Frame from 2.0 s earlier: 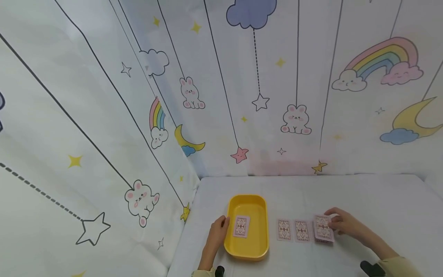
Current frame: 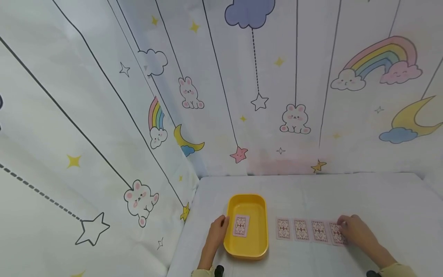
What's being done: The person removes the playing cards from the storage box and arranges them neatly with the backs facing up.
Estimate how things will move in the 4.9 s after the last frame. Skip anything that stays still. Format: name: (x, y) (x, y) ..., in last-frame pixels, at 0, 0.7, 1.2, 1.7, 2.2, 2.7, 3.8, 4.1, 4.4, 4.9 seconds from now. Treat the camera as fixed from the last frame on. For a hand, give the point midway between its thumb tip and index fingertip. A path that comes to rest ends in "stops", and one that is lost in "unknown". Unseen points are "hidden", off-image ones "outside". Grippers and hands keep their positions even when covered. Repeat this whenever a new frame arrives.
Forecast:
right hand: (343, 228) (324, 215) (303, 209) (281, 206) (263, 205) (254, 205) (241, 217) (242, 225) (242, 223) (241, 219)

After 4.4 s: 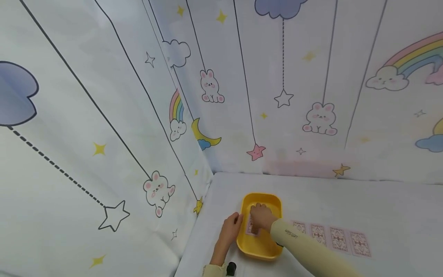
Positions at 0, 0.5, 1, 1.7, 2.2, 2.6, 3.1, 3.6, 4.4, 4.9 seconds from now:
pink-backed playing card: (252, 225) (253, 224) (254, 220) (254, 217) (269, 218) (286, 217) (305, 221) (323, 226) (343, 233) (358, 239)
right hand: (256, 222) (255, 219) (255, 213) (258, 211) (272, 211) (290, 211) (309, 213) (328, 218) (350, 225) (365, 229)

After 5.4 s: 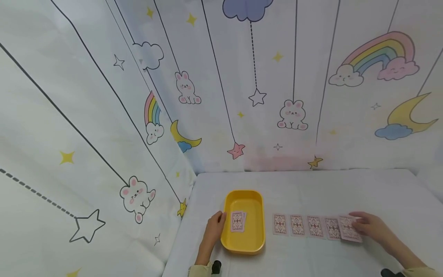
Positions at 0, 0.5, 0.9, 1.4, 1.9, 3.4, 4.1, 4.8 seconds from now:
right hand: (353, 219) (359, 223) (358, 223) (358, 228) (355, 222) (283, 204) (255, 203) (240, 205)

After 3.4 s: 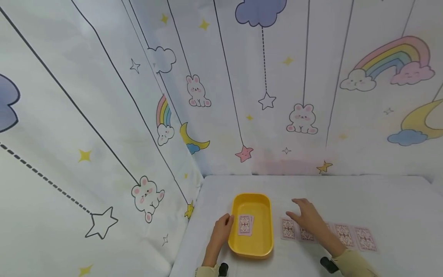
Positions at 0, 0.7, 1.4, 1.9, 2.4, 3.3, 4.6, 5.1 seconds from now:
pink-backed playing card: (244, 225) (244, 225) (244, 225) (244, 225) (244, 222) (243, 219) (271, 218) (282, 219)
right hand: (291, 209) (263, 207) (247, 209) (245, 219) (245, 221) (246, 213) (275, 212) (287, 212)

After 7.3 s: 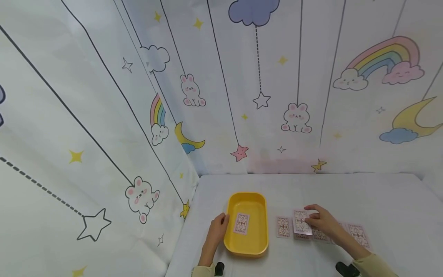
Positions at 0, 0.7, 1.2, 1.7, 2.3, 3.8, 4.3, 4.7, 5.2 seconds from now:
pink-backed playing card: (302, 222) (316, 223) (324, 225) (338, 228) (359, 231) hidden (378, 238) stops
right hand: (308, 215) (321, 216) (331, 216) (343, 219) (366, 221) unknown

